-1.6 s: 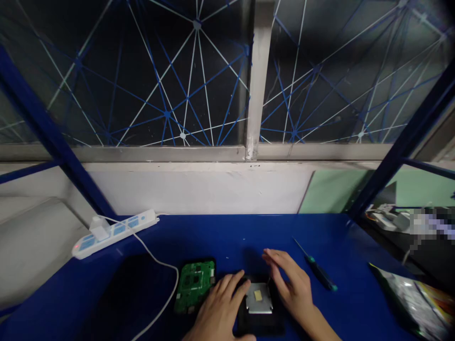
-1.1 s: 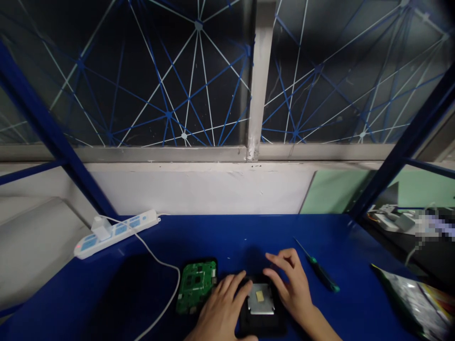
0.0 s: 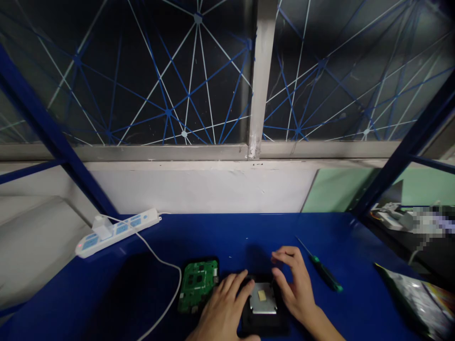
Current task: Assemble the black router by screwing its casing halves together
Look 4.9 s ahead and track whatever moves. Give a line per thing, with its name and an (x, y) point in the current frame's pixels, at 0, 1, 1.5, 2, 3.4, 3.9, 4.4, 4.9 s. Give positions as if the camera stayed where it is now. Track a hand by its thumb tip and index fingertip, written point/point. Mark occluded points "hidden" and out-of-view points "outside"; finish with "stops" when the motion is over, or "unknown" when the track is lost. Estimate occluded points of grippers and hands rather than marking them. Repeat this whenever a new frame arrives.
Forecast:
small red-handled screwdriver: (275, 271) (276, 273) (280, 262) (272, 263) (275, 284) (286, 294) (271, 289) (274, 290)
left hand: outside/(254, 284) outside/(254, 283) outside/(254, 289) (270, 315)/(268, 276) outside/(251, 285) outside/(251, 286) outside/(250, 285) outside/(251, 286)
right hand: (277, 267)/(273, 256) (284, 264)/(274, 253) (291, 254)/(284, 246) (286, 253)/(279, 247) (278, 274)/(271, 268) (294, 279)/(286, 281) (278, 283)/(266, 284) (273, 294)/(271, 290)

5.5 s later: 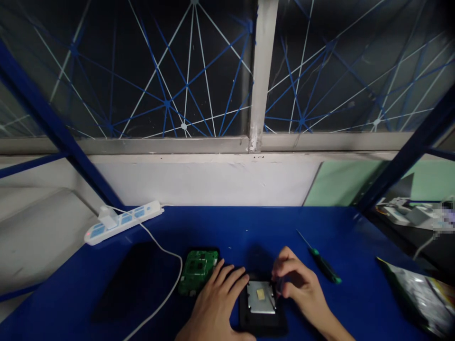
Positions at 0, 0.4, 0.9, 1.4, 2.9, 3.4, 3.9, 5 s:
right hand: (280, 287)/(279, 280) (283, 275)/(271, 270) (283, 276)/(278, 263) (280, 288)/(279, 284) (294, 299)/(280, 286) (291, 297)/(280, 282) (279, 291)/(281, 283) (289, 271)/(283, 258)

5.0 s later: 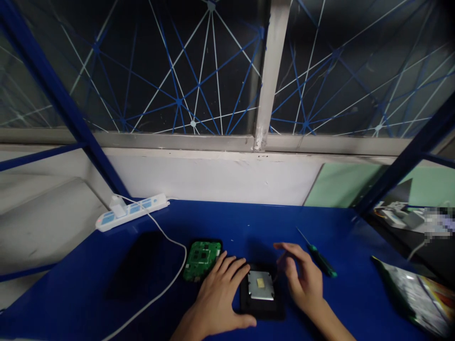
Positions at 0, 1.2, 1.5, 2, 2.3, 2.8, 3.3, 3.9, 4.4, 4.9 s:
small red-handled screwdriver: (279, 270) (274, 271) (274, 270) (279, 271) (280, 269) (271, 248) (267, 245) (280, 244) (280, 246) (280, 251)
left hand: (252, 333)/(251, 269) (254, 330)/(252, 268) (253, 331)/(251, 268) (252, 329)/(251, 268) (254, 331)/(251, 268) (257, 329)/(254, 268) (262, 280)/(257, 255) (268, 279)/(264, 258) (253, 270)/(250, 250) (256, 277)/(258, 259)
right hand: (287, 260)/(282, 247) (277, 259)/(274, 253) (270, 265)/(275, 256) (285, 261)/(275, 252) (286, 258)/(281, 250) (287, 246)/(291, 244) (280, 245)/(286, 243) (290, 237)/(296, 236) (288, 237)/(294, 234) (287, 239)/(291, 233)

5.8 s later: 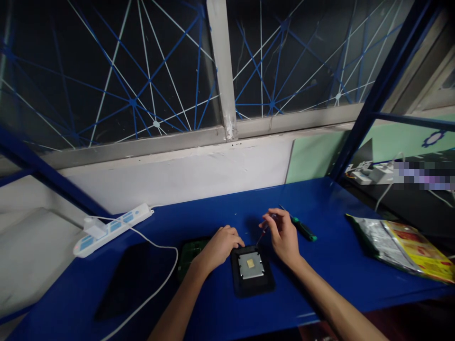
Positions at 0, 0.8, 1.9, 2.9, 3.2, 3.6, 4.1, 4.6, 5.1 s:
small red-handled screwdriver: (264, 231) (262, 232) (240, 258) (237, 258) (237, 259) (237, 264) (234, 263) (235, 264) (238, 264)
black router casing half with metal plate: (252, 271) (253, 272) (254, 274) (252, 275) (252, 274) (251, 278) (251, 278) stops
left hand: (239, 241)/(245, 250) (227, 233)/(230, 228) (258, 306)/(241, 257) (257, 305)/(240, 256) (254, 303)/(239, 260) (253, 305)/(239, 267) (253, 306)/(238, 268) (250, 308)/(237, 270) (250, 308)/(238, 271)
right hand: (268, 217)/(269, 212) (265, 218)/(268, 213) (239, 249)/(239, 240) (241, 250)/(235, 244) (236, 251)/(234, 247) (241, 253)/(234, 248) (226, 252)/(231, 243) (231, 253)/(232, 245) (241, 251)/(233, 244)

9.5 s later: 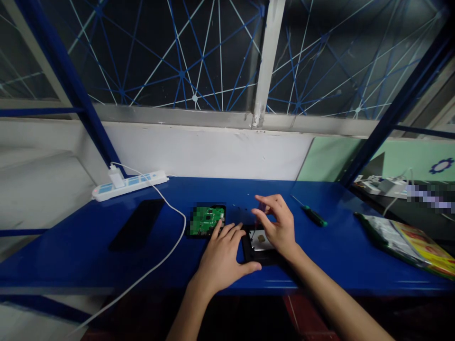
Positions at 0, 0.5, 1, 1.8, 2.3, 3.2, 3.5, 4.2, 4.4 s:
small red-handled screwdriver: (256, 218) (254, 218) (260, 217) (258, 219) (258, 218) (257, 220) (256, 220) (261, 197) (254, 195)
right hand: (256, 210)/(255, 198) (256, 209)/(255, 196) (269, 204)/(264, 195) (265, 205)/(260, 196) (266, 205)/(260, 197) (260, 207)/(258, 201) (259, 208)/(255, 198) (269, 185)/(271, 182) (263, 182)/(265, 181)

